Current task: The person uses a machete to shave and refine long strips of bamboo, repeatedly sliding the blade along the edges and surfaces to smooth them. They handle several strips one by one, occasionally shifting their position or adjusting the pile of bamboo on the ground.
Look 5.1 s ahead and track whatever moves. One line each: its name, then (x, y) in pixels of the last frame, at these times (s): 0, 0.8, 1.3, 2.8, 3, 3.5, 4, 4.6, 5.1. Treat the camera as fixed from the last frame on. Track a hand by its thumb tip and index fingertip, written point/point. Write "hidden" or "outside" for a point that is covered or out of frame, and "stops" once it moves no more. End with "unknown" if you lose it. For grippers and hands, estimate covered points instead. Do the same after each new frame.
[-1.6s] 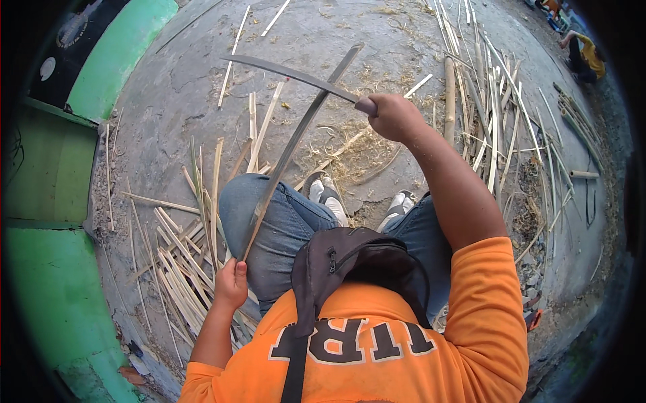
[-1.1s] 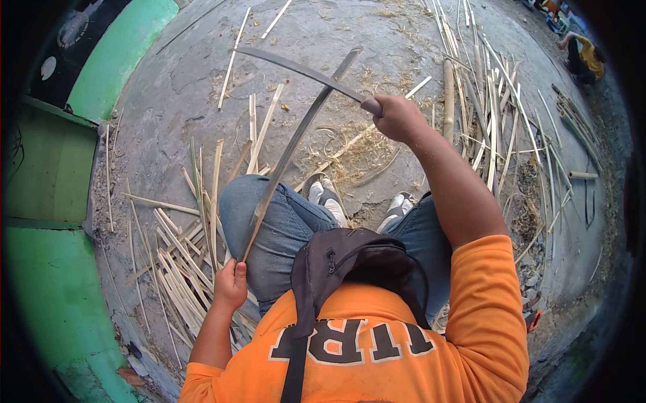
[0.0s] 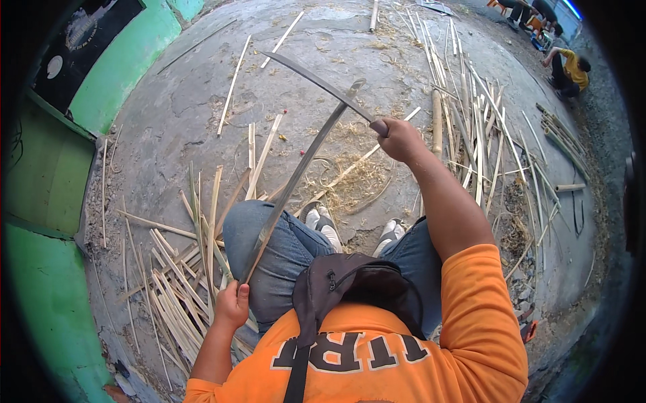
machete: (328, 88) (291, 127) (406, 75) (471, 283) (475, 270) (477, 228) (488, 222) (486, 234) (478, 214)
dark bamboo strip: (295, 178) (296, 166) (304, 168) (206, 250) (205, 250) hidden hidden (209, 242) (209, 242)
long pale bamboo strip: (480, 151) (480, 151) (480, 151) (480, 151) (480, 151) (519, 194) (521, 188) (522, 195) (495, 195)
left hand: (249, 283)/(239, 293) (245, 282)/(240, 292) (243, 282)/(242, 291) (232, 289)/(233, 291) (225, 295)/(226, 298) (226, 299)/(225, 300) (211, 283)/(215, 286) (271, 189)/(274, 184) (459, 227)/(438, 230)
right hand: (379, 129)/(377, 128) (359, 149)/(356, 146) (423, 120)/(431, 116) (449, 313)/(452, 318) (456, 292)/(460, 296) (460, 254)/(462, 253) (464, 242)/(463, 243) (461, 237)/(461, 241) (438, 242)/(438, 245)

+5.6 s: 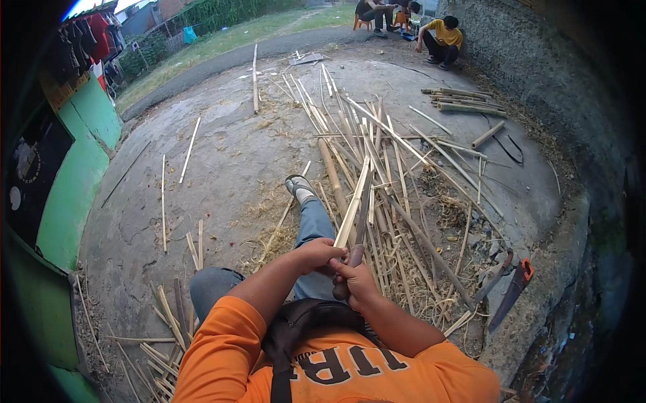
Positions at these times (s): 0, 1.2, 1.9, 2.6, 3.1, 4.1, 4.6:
machete: (363, 214) (294, 158) (216, 212) (197, 248) (209, 242) (196, 271) (198, 274)
long pale bamboo strip: (354, 204) (187, 242) (191, 247) (196, 245) (216, 245) (212, 245) (215, 251)
left hand: (348, 249)/(347, 253) (199, 350)/(204, 339) (208, 373)/(208, 365) (201, 354)/(207, 364) (204, 352)/(214, 365) (210, 352)/(213, 366) (211, 354)/(211, 368)
right hand: (333, 258)/(341, 261) (313, 235)/(328, 234) (261, 243)/(266, 234) (260, 256)/(260, 245) (268, 247)/(264, 243) (255, 257)/(251, 255) (257, 257)/(255, 255)

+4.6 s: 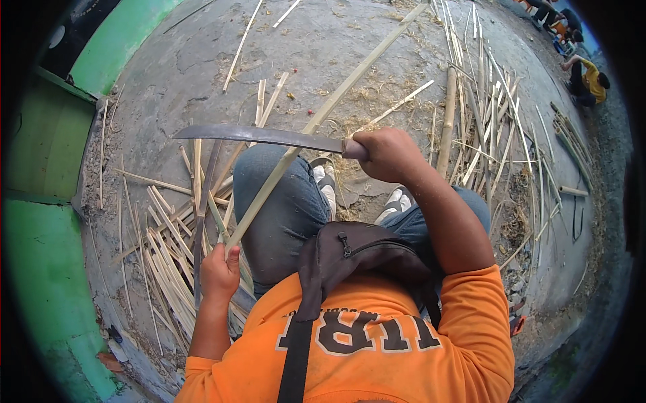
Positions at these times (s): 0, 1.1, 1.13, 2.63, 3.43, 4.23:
machete: (273, 136) (283, 115) (277, 124) (317, 70) (312, 88) (305, 88)
long pale bamboo strip: (317, 119) (323, 112) (322, 112) (321, 103) (329, 103) (358, 101)
left hand: (239, 245)/(227, 256) (237, 238)/(228, 249) (236, 238)/(229, 249) (231, 232)/(228, 243) (232, 231)/(227, 244) (238, 240)/(233, 248)
right hand: (366, 154)/(364, 149) (367, 141)/(370, 138) (365, 143)/(368, 140) (388, 119)/(385, 115) (391, 129)/(388, 125) (397, 125)/(401, 120)

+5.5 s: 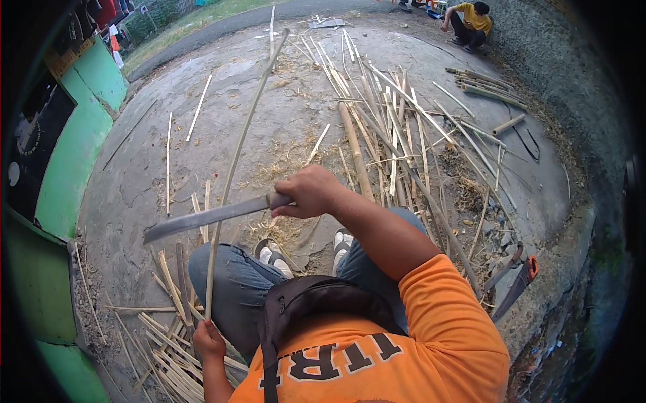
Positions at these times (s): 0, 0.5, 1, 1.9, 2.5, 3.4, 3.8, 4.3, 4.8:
machete: (217, 215) (214, 208) (216, 193) (219, 182) (219, 199) (213, 222) (208, 237) (212, 213) (226, 172)
long pale bamboo strip: (233, 166) (239, 173) (242, 173) (240, 181) (244, 181) (243, 188) (242, 187) (251, 185) (246, 188)
right hand: (277, 211)/(294, 193) (273, 207)/(288, 190) (272, 202)/(289, 186) (278, 190)/(294, 179) (278, 203)/(294, 187) (271, 218)/(287, 201) (268, 229)/(282, 211) (271, 217)/(287, 201) (279, 192)/(296, 181)

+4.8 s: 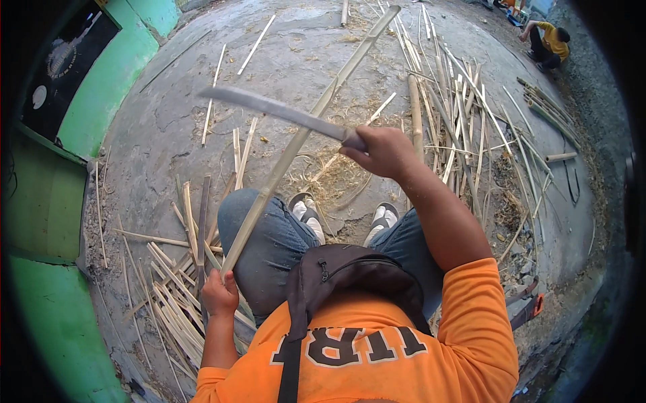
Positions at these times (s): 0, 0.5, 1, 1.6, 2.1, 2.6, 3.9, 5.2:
machete: (288, 113) (318, 89) (286, 108) (260, 182) (289, 123) (351, 59) (385, 72) (301, 116)
long pale bamboo strip: (301, 135) (304, 142) (303, 133) (308, 137) (311, 140) (304, 129) (320, 156) (314, 123)
left hand: (232, 268)/(223, 277) (232, 267)/(221, 275) (231, 268)/(220, 275) (229, 268)/(218, 276) (229, 267)/(217, 275) (231, 265)/(222, 272) (229, 261)/(213, 268) (230, 262)/(221, 270)
right hand: (344, 150)/(365, 143) (362, 128)/(378, 126) (345, 146)/(366, 137) (330, 178)/(347, 161) (349, 156)/(366, 147) (384, 114)/(396, 118) (394, 114)/(404, 120) (373, 131)/(390, 123)

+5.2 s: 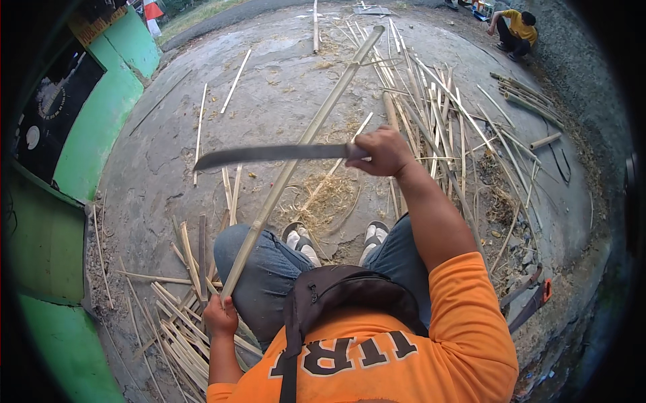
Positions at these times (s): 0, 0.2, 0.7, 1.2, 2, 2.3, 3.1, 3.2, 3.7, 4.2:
machete: (281, 152) (372, 80) (283, 144) (383, 60) (319, 106) (299, 113) (271, 173) (304, 125) (269, 164) (265, 167)
long pale bamboo strip: (296, 156) (305, 170) (297, 156) (305, 161) (280, 181) (259, 173) (278, 186) (281, 186) (279, 183) (275, 177)
left hand: (231, 294)/(224, 302) (230, 292)/(221, 300) (230, 293)/(225, 301) (224, 296)/(217, 301) (237, 284)/(220, 285) (233, 299)/(226, 307) (230, 306)/(229, 317) (230, 303)/(228, 315) (232, 299)/(230, 312) (232, 298)/(234, 307)
right hand: (349, 157)/(364, 147) (387, 117)/(397, 125) (356, 152)/(373, 141) (397, 109)/(403, 119) (365, 138)/(378, 140) (357, 145)/(368, 144) (331, 176)/(348, 165) (345, 156)/(360, 151) (333, 169)/(349, 159) (333, 175)/(350, 163)

